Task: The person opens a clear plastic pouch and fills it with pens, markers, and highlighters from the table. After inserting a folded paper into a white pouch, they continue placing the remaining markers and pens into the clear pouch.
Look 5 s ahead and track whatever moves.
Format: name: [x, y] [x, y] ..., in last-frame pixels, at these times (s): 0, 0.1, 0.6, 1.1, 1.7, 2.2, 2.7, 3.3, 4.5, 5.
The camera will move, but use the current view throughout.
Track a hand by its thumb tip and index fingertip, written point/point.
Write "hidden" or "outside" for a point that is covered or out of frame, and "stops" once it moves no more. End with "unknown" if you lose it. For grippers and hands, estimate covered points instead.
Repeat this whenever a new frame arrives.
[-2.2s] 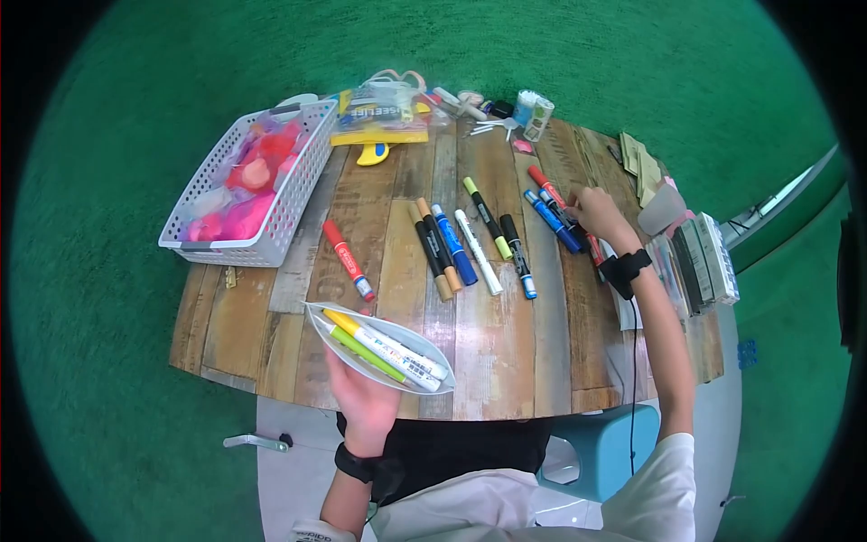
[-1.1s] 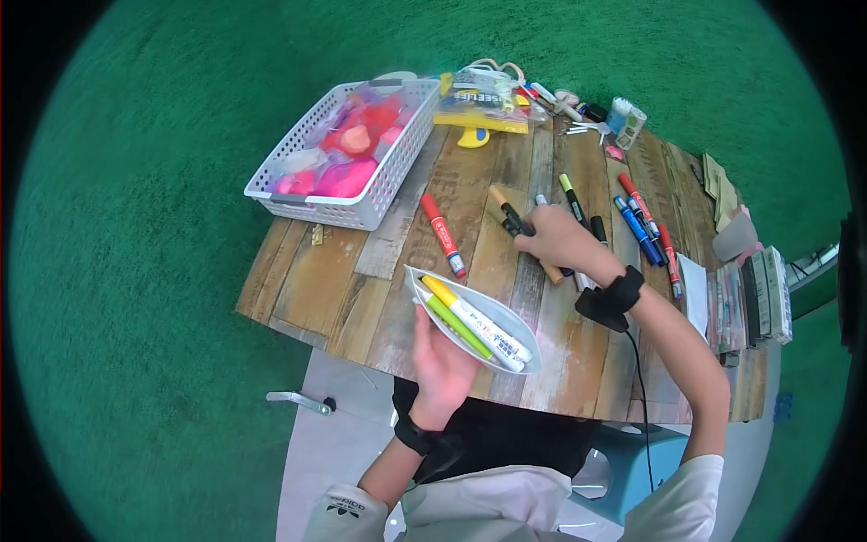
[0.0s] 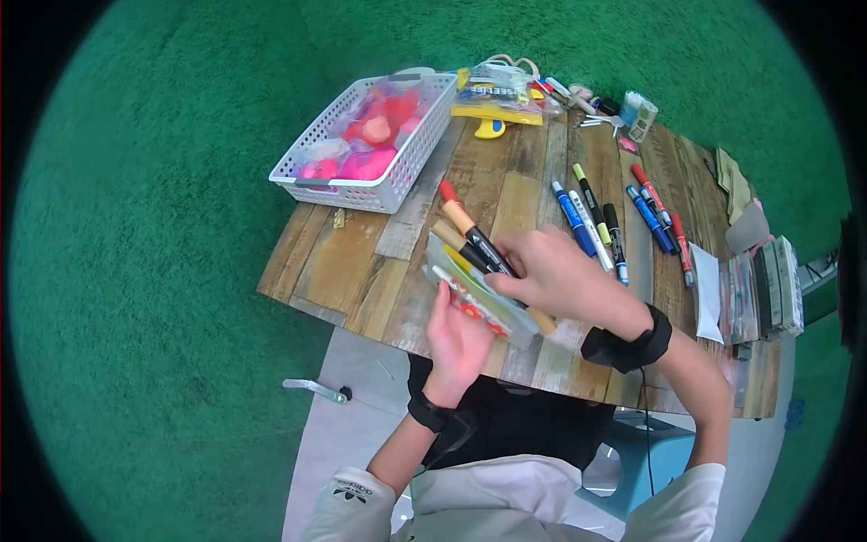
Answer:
clear plastic pouch with flower print: [477, 291] [477, 295] [479, 288] [480, 295] [488, 291] [502, 318] [504, 316] [505, 319] stops
black marker with tan-brown caps: [474, 257] [474, 262] [478, 268] [483, 275] [507, 268] [508, 299] [505, 299] [511, 299] [499, 297] hidden
black marker with peach-orange caps: [494, 262] [496, 266] [498, 257] [501, 274] [524, 265] [514, 291] [513, 290] [517, 289] [505, 288] [508, 292]
left hand: [441, 283]/[469, 259] [442, 282]/[470, 259] [441, 284]/[466, 259] [432, 282]/[464, 258] [428, 267]/[433, 241] [443, 293]/[435, 270] [430, 285]/[428, 281] [440, 279]/[438, 280] [443, 283]/[441, 280] [448, 285]/[445, 279]
right hand: [498, 280]/[506, 267] [500, 284]/[510, 273] [510, 277]/[523, 260] [512, 292]/[512, 275] [527, 285]/[533, 267] [520, 303]/[521, 285] [524, 305]/[524, 287] [534, 304]/[519, 287] [525, 303]/[509, 279] [529, 304]/[510, 282]

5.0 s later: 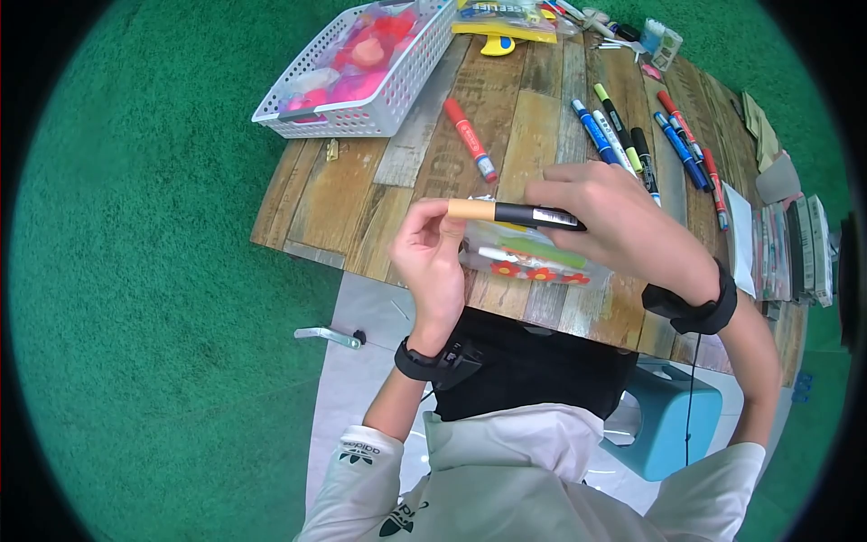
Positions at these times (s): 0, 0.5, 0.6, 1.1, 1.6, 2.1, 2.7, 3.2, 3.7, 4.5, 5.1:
clear plastic pouch with flower print: [528, 259] [535, 265] [533, 263] [529, 244] [544, 235] [544, 235] [552, 234] [544, 242] [554, 237] [576, 251] [580, 224]
black marker with tan-brown caps: hidden hidden hidden [543, 220] [548, 220] [548, 221] [558, 229] [566, 227] [562, 222] [576, 239] [580, 220]
black marker with peach-orange caps: [536, 215] [538, 225] [541, 224] [535, 268] [533, 278] [536, 261] [531, 283] [536, 289] [545, 272] [560, 319] [570, 314]
left hand: [459, 210]/[455, 205] [474, 206]/[474, 205] [471, 204]/[471, 205] [478, 201]/[474, 205] [481, 199]/[476, 201] [481, 205]/[475, 210] [487, 207]/[482, 213] [499, 216]/[484, 220] [506, 207]/[501, 211] [570, 230]/[560, 246] [557, 216]/[545, 226]
right hand: [560, 233]/[536, 205] [553, 243]/[541, 214] [551, 240]/[543, 211] [568, 254]/[555, 220] [563, 264]/[566, 250] [559, 258]/[554, 238] [561, 264]/[525, 230] [566, 267]/[570, 255] [571, 254]/[583, 250] [584, 285]/[594, 284] [594, 282]/[603, 276]

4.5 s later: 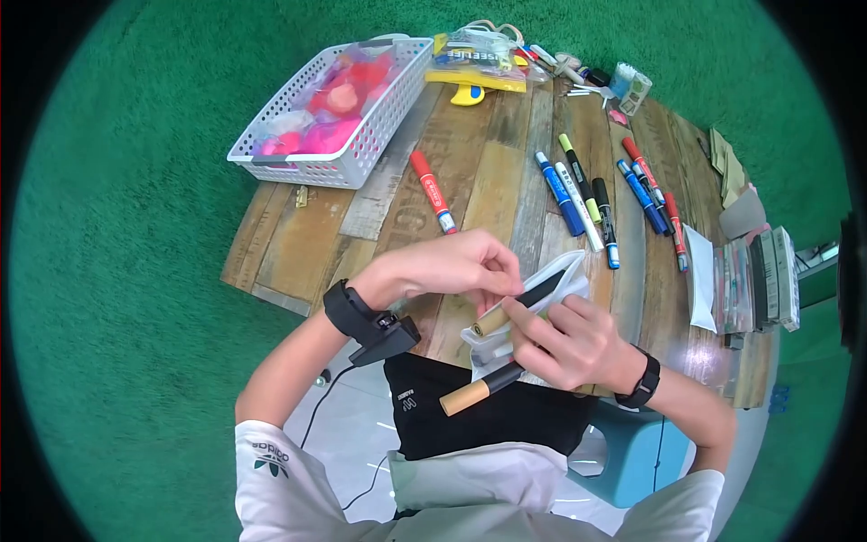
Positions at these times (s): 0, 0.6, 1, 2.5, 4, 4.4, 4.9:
clear plastic pouch with flower print: [528, 309] [533, 283] [532, 263] [537, 261] [538, 270] [535, 266] [543, 268]
black marker with tan-brown caps: [528, 298] [533, 279] [536, 263] [531, 257] [534, 265] [528, 267] [544, 270]
black marker with peach-orange caps: [512, 373] [522, 367] [525, 356] [548, 341] [539, 381] [542, 374] [561, 373]
left hand: [523, 289]/[513, 303] [511, 276]/[499, 285] [516, 265]/[510, 275] [513, 263]/[512, 278] [517, 281]/[510, 271] [520, 311]/[514, 297] [548, 348]/[528, 310]
right hand: [536, 340]/[544, 341] [546, 336]/[553, 333] [545, 317]/[538, 312] [547, 314]/[537, 296] [562, 341]/[567, 336] [561, 335]/[556, 328] [573, 338]/[573, 329]

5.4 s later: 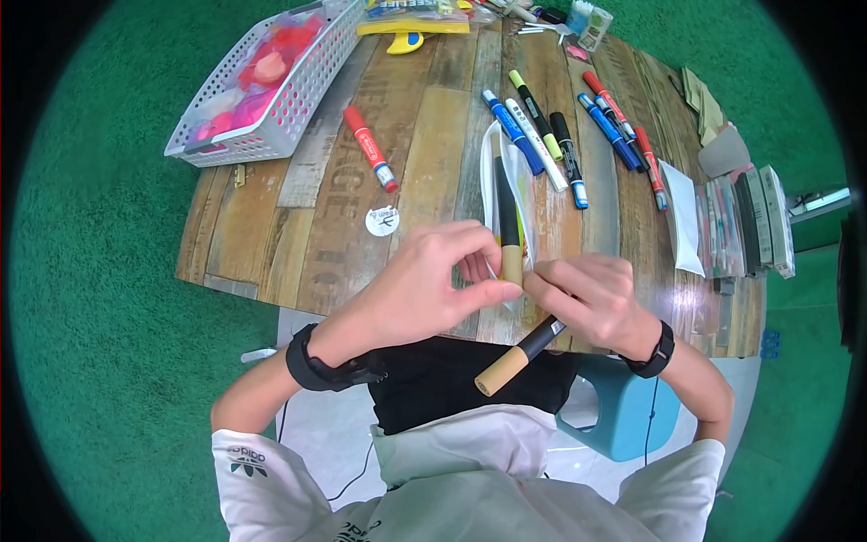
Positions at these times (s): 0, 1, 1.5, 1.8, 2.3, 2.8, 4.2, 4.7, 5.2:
clear plastic pouch with flower print: [508, 210] [522, 199] [539, 213] [535, 209] [552, 219] [553, 225] [537, 228] [544, 231] [546, 231]
black marker with tan-brown caps: [507, 207] [519, 199] [537, 205] [539, 203] [545, 211] [549, 219] [544, 226] [558, 220] [562, 219]
black marker with peach-orange caps: [542, 335] [547, 319] [565, 256] [562, 248] [710, 182] [675, 169] [553, 245] [553, 253] [554, 253]
left hand: [510, 295]/[487, 274] [503, 295]/[513, 275] [464, 285]/[479, 274] [480, 264]/[486, 249] [525, 246]/[542, 194] [527, 252]/[526, 222] [493, 300]/[497, 285] [491, 301]/[492, 293] [503, 315]/[495, 299]
right hand: [545, 294]/[541, 283] [545, 281]/[548, 272] [572, 235]/[570, 229] [575, 236]/[571, 232] [675, 197]/[661, 177] [668, 186]/[630, 146] [558, 267]/[560, 239] [545, 286]/[539, 269] [551, 283]/[544, 268]

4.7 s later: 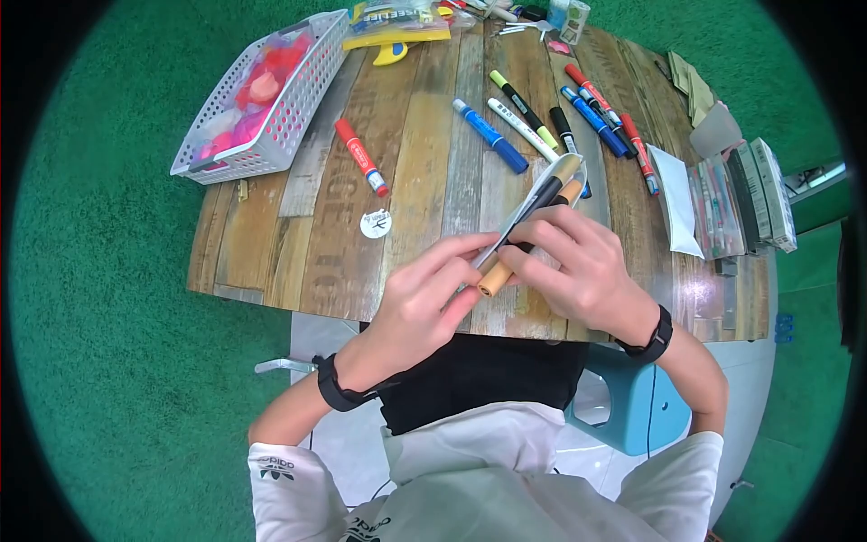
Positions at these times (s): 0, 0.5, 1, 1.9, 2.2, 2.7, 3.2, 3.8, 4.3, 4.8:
clear plastic pouch with flower print: [522, 220] [524, 219] [531, 218] [539, 237] [534, 239] [507, 231] [486, 241] [489, 234] [480, 183] [426, 240]
black marker with tan-brown caps: [535, 207] [538, 206] [542, 210] [544, 231] [541, 232] [510, 230] [491, 248] [483, 241] [460, 178] [424, 244]
black marker with peach-orange caps: [530, 238] [532, 239] [537, 247] [619, 235] [625, 233] [634, 230] stops
left hand: [477, 291]/[475, 282] [488, 303]/[477, 287] [477, 296]/[483, 285] [479, 297]/[502, 282] [479, 294]/[492, 284] [460, 278]/[458, 253] [443, 270]/[432, 227] [444, 263]/[439, 229] [414, 233]/[444, 209] [384, 227]/[425, 199]
right hand: [528, 273]/[519, 256] [535, 270]/[524, 254] [532, 290]/[521, 269] [609, 232]/[615, 222] [590, 211]/[598, 198] [557, 227]/[562, 208] [555, 254]/[549, 221] [518, 276]/[517, 259] [489, 232]/[494, 201] [483, 217]/[484, 190]

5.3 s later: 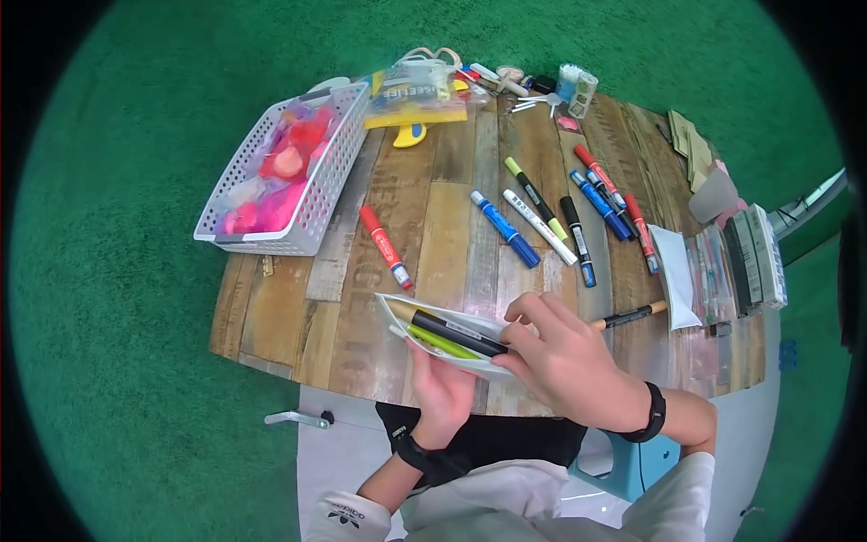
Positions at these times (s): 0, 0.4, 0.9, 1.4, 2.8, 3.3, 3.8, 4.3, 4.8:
clear plastic pouch with flower print: [444, 339] [457, 339] [458, 337] [463, 339] [444, 339] [454, 347] [465, 337] stops
black marker with tan-brown caps: [457, 333] [493, 314] [544, 261] stops
black marker with light green caps: [536, 198] [536, 198] [536, 198] [536, 198] [446, 323] [438, 323] [517, 207] [519, 230] [519, 230]
white marker: [539, 226] [539, 226] [539, 226] [539, 226] [539, 226] [539, 226] [539, 226] [539, 226] [524, 207]
right hand: [504, 368]/[517, 344] [548, 331]/[558, 312] [568, 284]/[581, 281] [558, 199]/[569, 202] [479, 345]/[485, 327] [479, 345]/[488, 329] [548, 209]/[554, 192] [547, 200]/[546, 195] [519, 206]/[534, 204]

